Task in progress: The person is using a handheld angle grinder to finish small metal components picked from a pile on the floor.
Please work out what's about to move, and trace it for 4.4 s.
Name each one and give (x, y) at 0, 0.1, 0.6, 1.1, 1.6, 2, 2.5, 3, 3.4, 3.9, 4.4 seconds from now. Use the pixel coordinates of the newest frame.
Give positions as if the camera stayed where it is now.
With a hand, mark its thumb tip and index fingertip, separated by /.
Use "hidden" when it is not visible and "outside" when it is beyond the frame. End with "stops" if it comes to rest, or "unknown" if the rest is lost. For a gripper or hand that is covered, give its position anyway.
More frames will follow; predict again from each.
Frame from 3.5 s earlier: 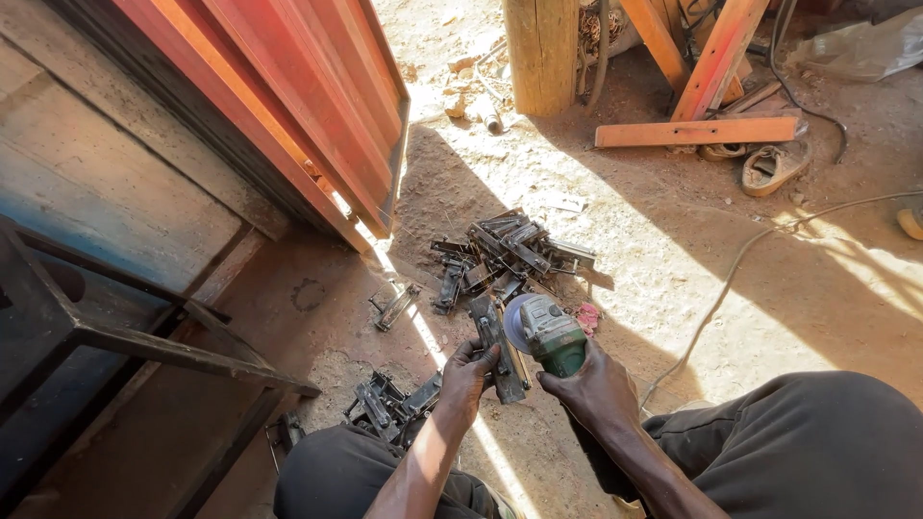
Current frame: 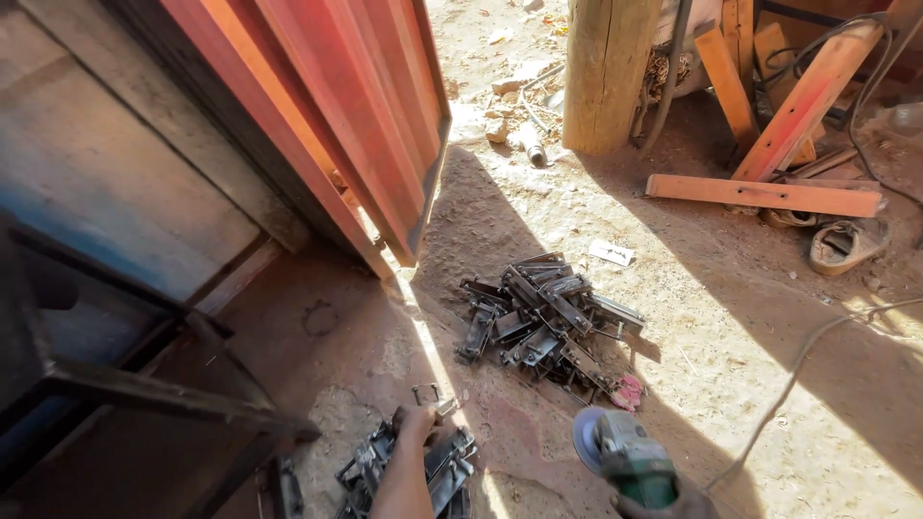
green angle grinder: (635, 458) (637, 458) (670, 453) (642, 443) (630, 468) (612, 474) (619, 472) (616, 479) (629, 460) (623, 459) (635, 449)
metal sliding bolt latch: (437, 411) (455, 422) (516, 425) (528, 448) (522, 456) (508, 460) (515, 463) (506, 459) (527, 462) (526, 455) (537, 457)
left hand: (433, 390)/(416, 426) (456, 426)/(445, 426) (522, 467)/(511, 429) (536, 489)/(513, 460) (515, 463)/(519, 454) (509, 470)/(513, 461) (508, 478)/(512, 462) (505, 464)/(506, 453) (508, 477)/(512, 469) (514, 462)/(509, 460) (517, 467)/(514, 466)
right hand: (611, 492)/(637, 469) (615, 493)/(645, 480) (653, 495)/(667, 480) (639, 488)/(641, 477) outside/(621, 486) outside/(612, 490) outside/(616, 479) outside/(613, 485) (619, 517)/(628, 470) (613, 517)/(627, 468) (624, 506)/(643, 457)

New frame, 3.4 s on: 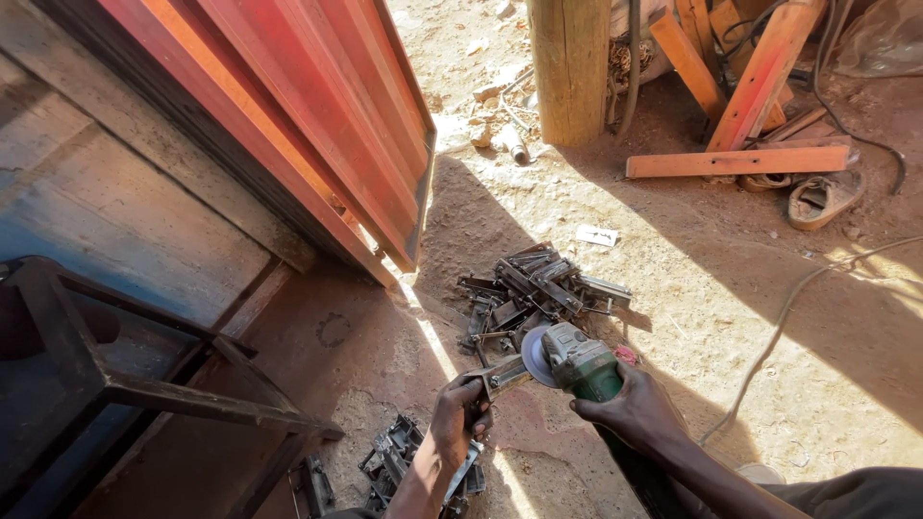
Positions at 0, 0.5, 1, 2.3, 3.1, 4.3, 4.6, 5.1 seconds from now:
green angle grinder: (583, 363) (579, 364) (589, 355) (598, 347) stops
metal sliding bolt latch: (500, 376) (497, 370) (507, 370) (513, 368) (514, 363) (516, 370) stops
right hand: (571, 407)/(585, 374) (567, 409)/(585, 373) (577, 399)/(599, 362) (586, 388)/(609, 355) (588, 390)/(613, 353) (589, 390)/(605, 360) stops

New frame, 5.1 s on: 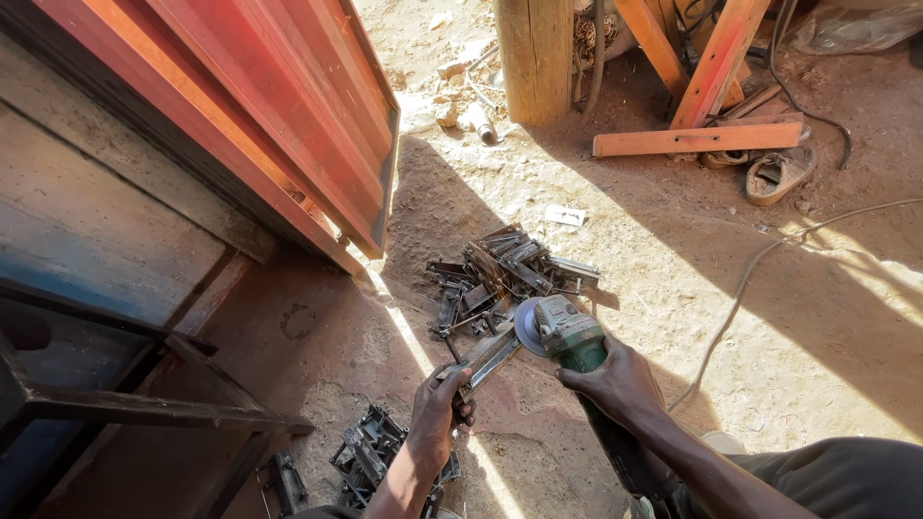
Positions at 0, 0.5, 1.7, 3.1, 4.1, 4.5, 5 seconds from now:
green angle grinder: (570, 334) (574, 332) (559, 342) (569, 337) (554, 355) (571, 342) (562, 341)
metal sliding bolt latch: (487, 356) (488, 355) (479, 359) (479, 346) (476, 347) (465, 350) (484, 376)
left hand: (468, 372)/(469, 380) (466, 370)/(471, 366) (467, 367)/(471, 368) (453, 359)/(455, 365) (458, 360)/(459, 368) (484, 380)/(452, 346) (478, 411)/(478, 365)
right hand: (558, 375)/(580, 344) (559, 372)/(585, 338) (547, 387)/(569, 349) (558, 377)/(575, 348) (543, 399)/(556, 373) (557, 382)/(579, 348) (553, 382)/(562, 348)

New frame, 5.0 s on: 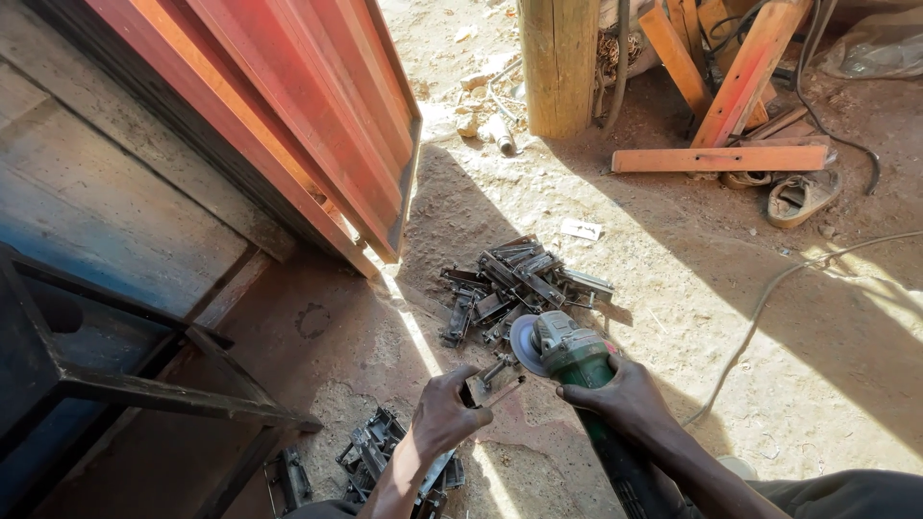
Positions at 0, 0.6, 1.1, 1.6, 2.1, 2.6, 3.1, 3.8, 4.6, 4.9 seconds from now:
green angle grinder: (573, 352) (569, 358) (579, 354) (572, 354) (577, 350) (586, 349) (592, 344) (593, 345) (587, 346) (580, 350)
left hand: (486, 416)/(487, 371) (484, 415)/(485, 371) (490, 418)/(492, 380) (487, 418)/(491, 389) (487, 414)/(493, 385) (488, 412)/(492, 382) (493, 413)/(495, 386) stops
right hand: (562, 392)/(573, 359) (559, 399)/(569, 378) (566, 391)/(584, 372) (558, 394)/(571, 367) (565, 392)/(579, 363) (571, 387)/(587, 366) (577, 383)/(596, 363) (579, 383)/(596, 365) (576, 384)/(592, 357) (566, 390)/(580, 361)

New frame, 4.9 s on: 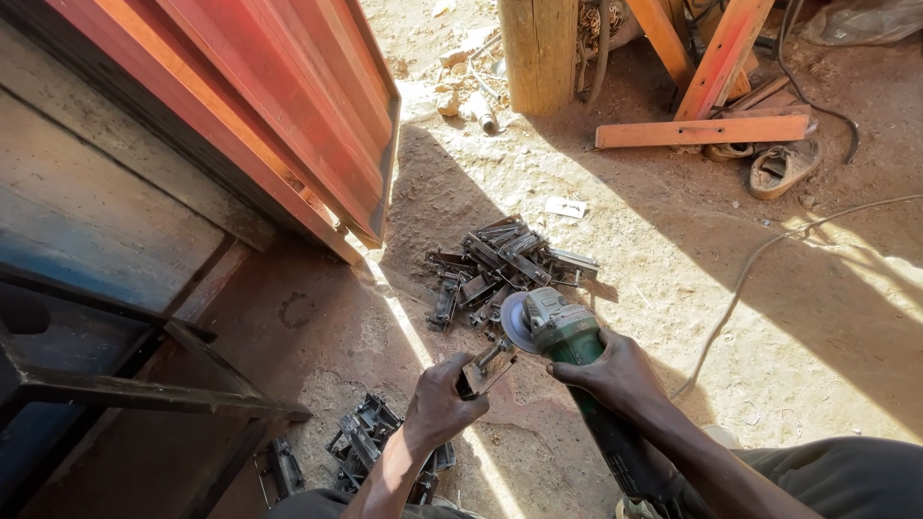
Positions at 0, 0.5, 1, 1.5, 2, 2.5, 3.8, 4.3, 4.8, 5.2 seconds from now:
green angle grinder: (564, 329) (557, 330) (595, 311) (580, 321) (567, 334) (567, 336) (585, 312) (601, 298) stops
metal sliding bolt latch: (487, 369) (484, 365) (487, 362) (474, 354) (480, 352) (482, 355) (465, 365) (457, 352) (448, 361) (451, 378)
left hand: (482, 395)/(482, 372) (482, 395)/(478, 356) (466, 395)/(477, 365) (467, 378)/(450, 342) (475, 377)/(460, 341) (478, 377)/(462, 343) (438, 393)/(463, 352) (442, 358)/(453, 331) (434, 356)/(443, 337) (409, 327)/(411, 312)
right hand: (551, 369)/(564, 339) (545, 373)/(554, 347) (578, 347)/(598, 333) (566, 361)/(585, 342) (554, 375)/(569, 346) (554, 377)/(572, 344) (569, 352)/(593, 330) (585, 336)/(609, 317) stops

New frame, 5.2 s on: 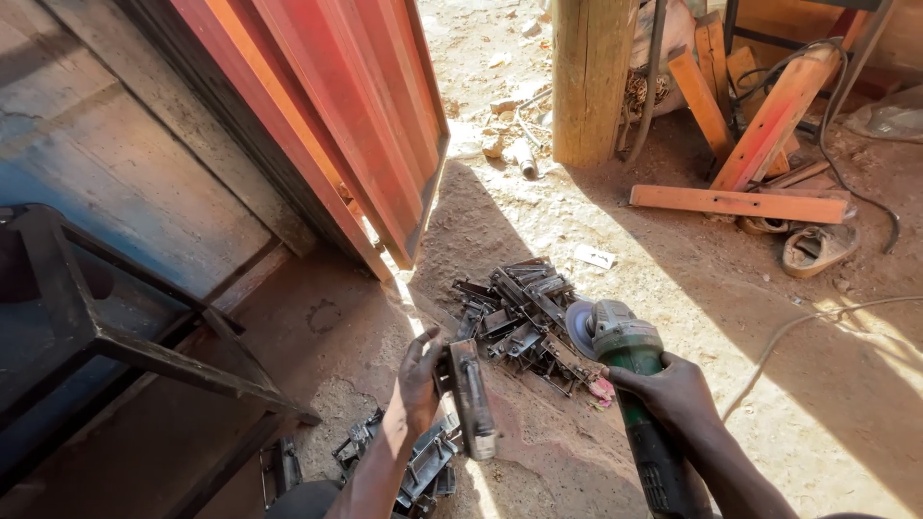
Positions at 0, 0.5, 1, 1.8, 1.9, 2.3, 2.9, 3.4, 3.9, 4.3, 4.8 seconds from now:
green angle grinder: (625, 342) (614, 345) (587, 357) (562, 374) (558, 377) (556, 373) (566, 370) (558, 373) (560, 372) (559, 378) (578, 355)
metal sliding bolt latch: (470, 399) (490, 434) (506, 428) (500, 431) (499, 430) (502, 434) (501, 431) (499, 429) (501, 426) (499, 423) (503, 408)
left hand: (438, 344)/(441, 331) (519, 439)/(495, 415) (527, 435)/(515, 408) (521, 432)/(511, 417) (520, 434)/(507, 417) (524, 440)/(509, 423) (522, 437)/(516, 421) (520, 431)/(510, 416) (520, 426)/(505, 397) stops
right hand: (607, 374)/(630, 367) (595, 374)/(621, 370) (574, 402)/(603, 360) (565, 426)/(584, 360) (565, 427)/(586, 355) (564, 423)/(580, 362) (562, 420)/(587, 357) (558, 426)/(583, 360) (557, 423)/(582, 359) (553, 428)/(582, 366) (562, 394)/(584, 367)

